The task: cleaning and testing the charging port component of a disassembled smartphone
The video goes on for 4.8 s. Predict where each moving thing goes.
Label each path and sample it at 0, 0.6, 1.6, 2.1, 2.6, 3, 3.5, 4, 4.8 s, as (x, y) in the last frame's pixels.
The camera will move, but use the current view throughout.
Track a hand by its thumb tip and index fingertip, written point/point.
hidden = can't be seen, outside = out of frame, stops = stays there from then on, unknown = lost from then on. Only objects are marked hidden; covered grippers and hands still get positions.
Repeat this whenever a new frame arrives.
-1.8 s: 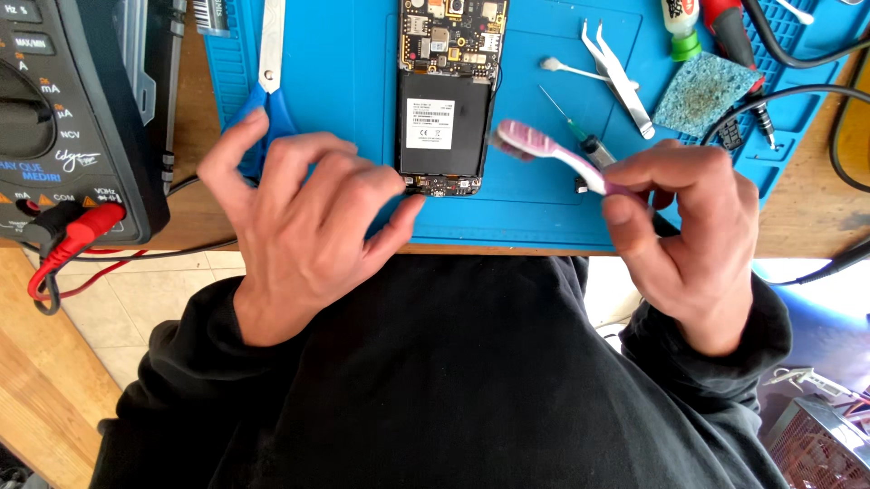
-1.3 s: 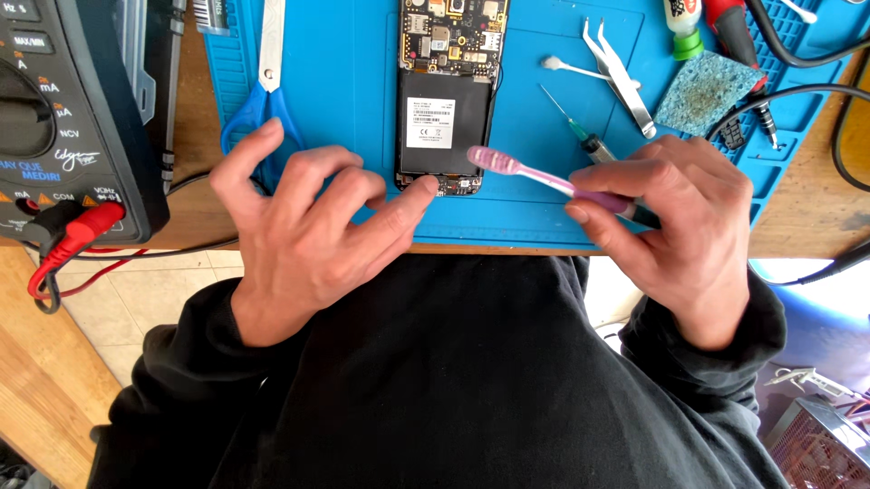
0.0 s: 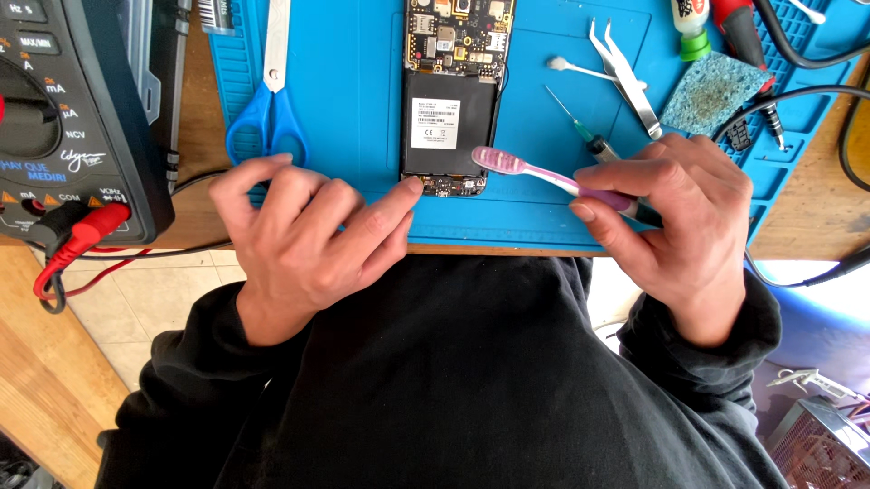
pink and white toothbrush: (582, 192) (569, 206) (578, 193) (573, 191) (575, 191) (574, 190) (574, 202) (566, 209) (564, 210)
left hand: (386, 193)/(412, 184) (399, 181)/(406, 186) (404, 192)/(395, 185) (390, 180)/(407, 181) (376, 193)/(397, 209) (380, 191)/(403, 197) (390, 185)/(406, 185) (379, 196)/(433, 182) (382, 192)/(431, 183)
right hand: (579, 197)/(586, 178) (565, 214)/(575, 195) (574, 200)/(586, 182) (571, 200)/(578, 181) (571, 200)/(579, 182) (571, 201)/(578, 180) (566, 208)/(578, 192) (561, 214)/(563, 199) (562, 211)/(566, 208)

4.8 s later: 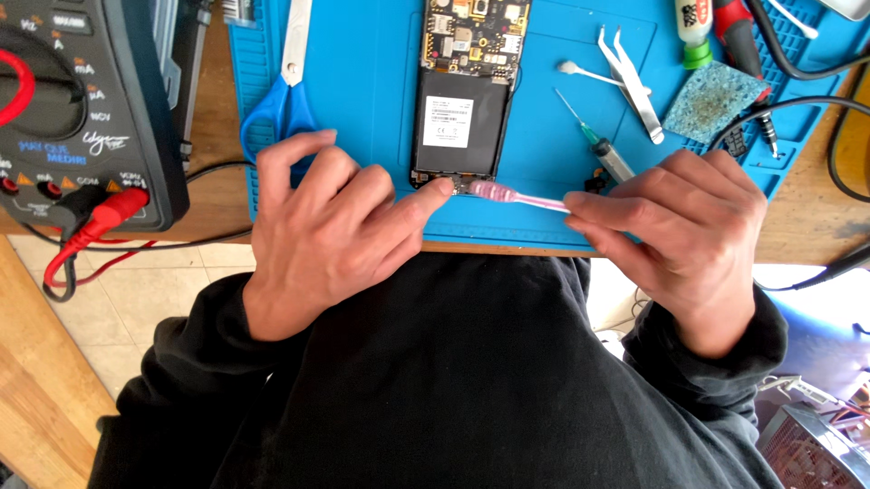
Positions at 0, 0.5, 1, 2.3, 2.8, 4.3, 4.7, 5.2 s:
pink and white toothbrush: (574, 209) (633, 149) (611, 102) stops
left hand: (398, 186)/(446, 179) (414, 182)/(447, 184) (459, 170)/(447, 188) (463, 166)/(471, 182) (461, 166)/(459, 191) (472, 169)/(478, 181) stops
right hand: (571, 210)/(575, 207) (632, 159)/(646, 146) (553, 184)/(563, 165) (497, 213)/(482, 190) (501, 215)/(486, 189) (507, 220)/(492, 184) (504, 217)/(512, 196) (505, 219)/(509, 197)

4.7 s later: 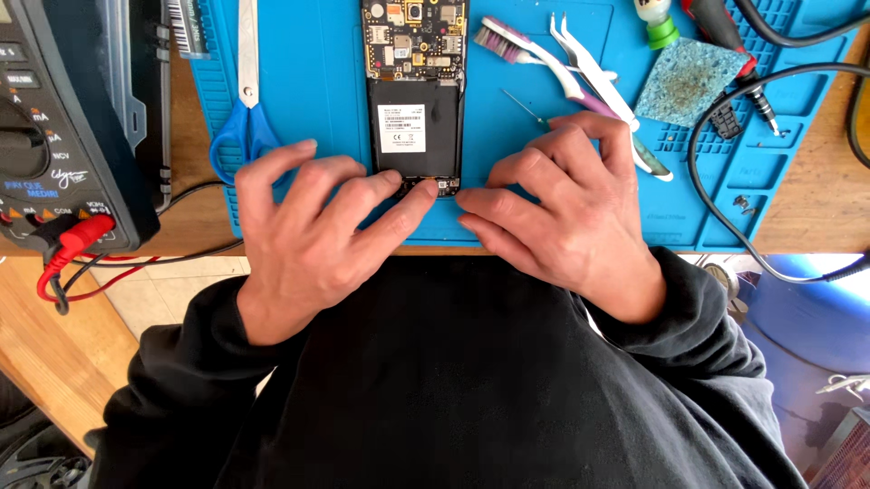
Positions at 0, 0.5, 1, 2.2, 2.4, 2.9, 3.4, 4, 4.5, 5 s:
disassembled black smartphone: (415, 90) (415, 90) (415, 90) (415, 90) (415, 90) (415, 90) (415, 90) (424, 114) (425, 173) (424, 178)
left hand: (417, 173)/(429, 183) (416, 175)/(426, 189) (402, 180)/(394, 169) (376, 194)/(402, 188) (380, 201)/(376, 170) (326, 329)/(329, 170) (292, 251)/(312, 149) (397, 258)/(406, 188) (390, 276)/(390, 226) (403, 256)/(387, 247)
right hand: (455, 217)/(466, 195) (454, 219)/(463, 196) (452, 213)/(456, 178) (432, 209)/(437, 174) (439, 222)/(441, 169) (457, 265)/(465, 180) (456, 233)/(471, 180) (457, 230)/(458, 171) (477, 276)/(464, 230) (483, 286)/(462, 232)

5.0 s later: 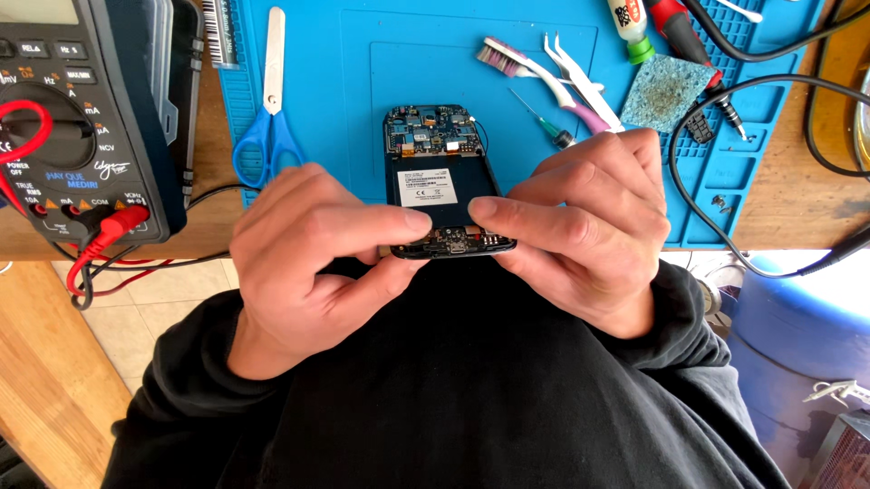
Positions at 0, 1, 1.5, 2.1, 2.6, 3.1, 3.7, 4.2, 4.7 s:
disassembled black smartphone: (439, 168) (439, 169) (441, 168) (450, 175) (458, 181) (453, 180) (455, 180) (460, 180) (452, 180)
syringe with green needle hub: (564, 140) (564, 140) (564, 140) (564, 140) (577, 155) (710, 273) (634, 277) (641, 290) (639, 169)
left hand: (427, 232)/(414, 220) (434, 243)/(422, 233) (437, 239)/(430, 237) (446, 248)/(424, 240) (464, 253)/(441, 238) (455, 241)/(446, 241) (461, 232)/(444, 245) (471, 241)/(457, 250) (446, 241)/(431, 244)
right hand: (503, 251)/(481, 207) (501, 252)/(476, 211) (500, 238)/(482, 208) (629, 183)/(661, 159) (582, 159)/(612, 156) (804, 303)/(836, 264) (718, 304)/(761, 265) (717, 323)/(774, 292) (671, 193)/(700, 194)

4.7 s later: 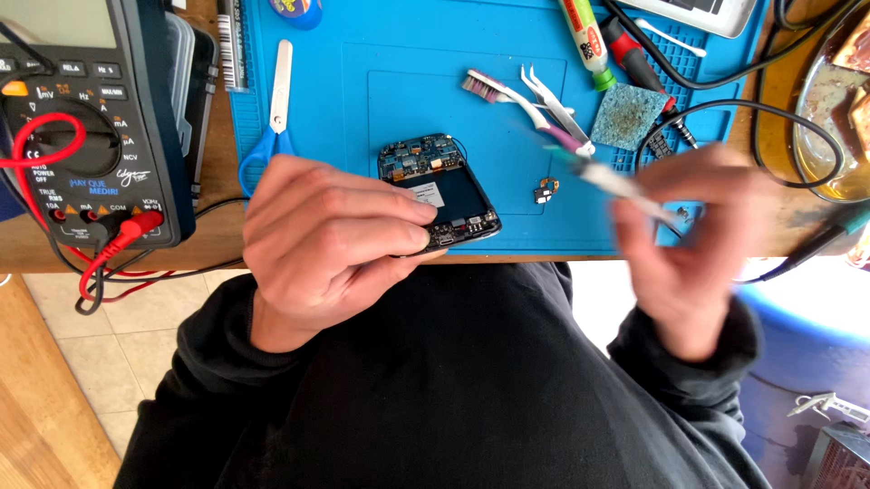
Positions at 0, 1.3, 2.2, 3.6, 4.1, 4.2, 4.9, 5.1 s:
pink and white toothbrush: (541, 122) (593, 240) (599, 225) (590, 229) (594, 235) (599, 229) (608, 237) (613, 235)
disassembled black smartphone: (435, 185) (409, 176) (419, 171) stops
syringe with green needle hub: (593, 171) (507, 221) stops
left hand: (430, 232)/(416, 237) (444, 209)/(429, 234) (456, 203)/(447, 224) (460, 209)/(449, 220) (457, 201)/(451, 220) (458, 202)/(455, 218) (466, 213)/(455, 220) (466, 214)/(455, 219)
right hand: (625, 196)/(650, 197) (586, 251)/(621, 244) (589, 229)/(626, 228) (576, 234)/(613, 237) (580, 241)/(616, 240) (587, 233)/(621, 238) (596, 238)/(635, 244) (601, 236)/(640, 243)

